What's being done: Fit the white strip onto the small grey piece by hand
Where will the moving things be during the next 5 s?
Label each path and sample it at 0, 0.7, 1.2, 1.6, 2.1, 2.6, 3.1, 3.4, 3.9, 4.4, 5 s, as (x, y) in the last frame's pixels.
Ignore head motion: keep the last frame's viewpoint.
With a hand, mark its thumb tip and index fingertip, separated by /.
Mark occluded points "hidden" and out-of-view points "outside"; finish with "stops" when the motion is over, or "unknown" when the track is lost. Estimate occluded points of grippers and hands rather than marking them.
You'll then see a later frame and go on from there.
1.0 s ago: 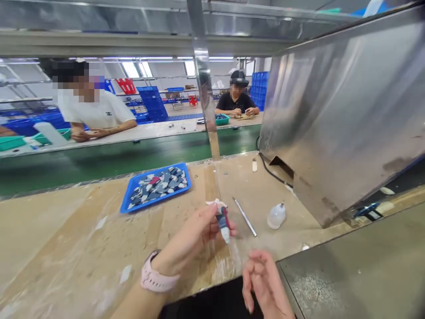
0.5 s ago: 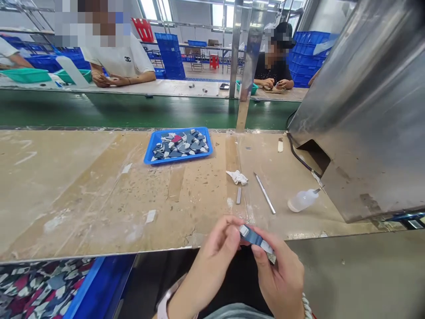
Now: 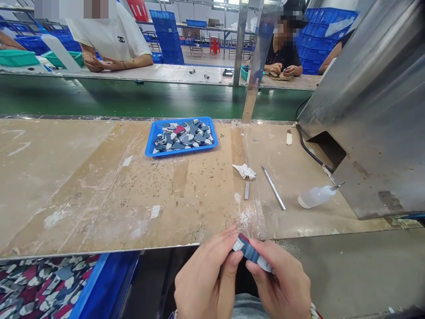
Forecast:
small grey piece with white ends: (252, 253) (230, 245) (231, 243) (229, 238) (229, 238) (230, 239) (225, 225) stops
left hand: (232, 253)/(241, 240) (217, 238)/(226, 228) (223, 234)/(233, 226) (222, 230)/(230, 224) (222, 231)/(229, 224) (224, 232)/(231, 224) (222, 221)/(222, 213) (231, 228)/(222, 211) (226, 226)/(220, 213) (228, 227)/(224, 217) (230, 227)/(224, 216)
right hand: (251, 263)/(248, 245) (240, 241)/(231, 237) (233, 232)/(226, 231) (231, 228)/(227, 238) (232, 228)/(226, 236) (231, 229)/(225, 237) (269, 193)/(267, 183) (243, 213)/(236, 211) (225, 243)/(224, 225) (225, 238)/(225, 229) (228, 238)/(226, 232)

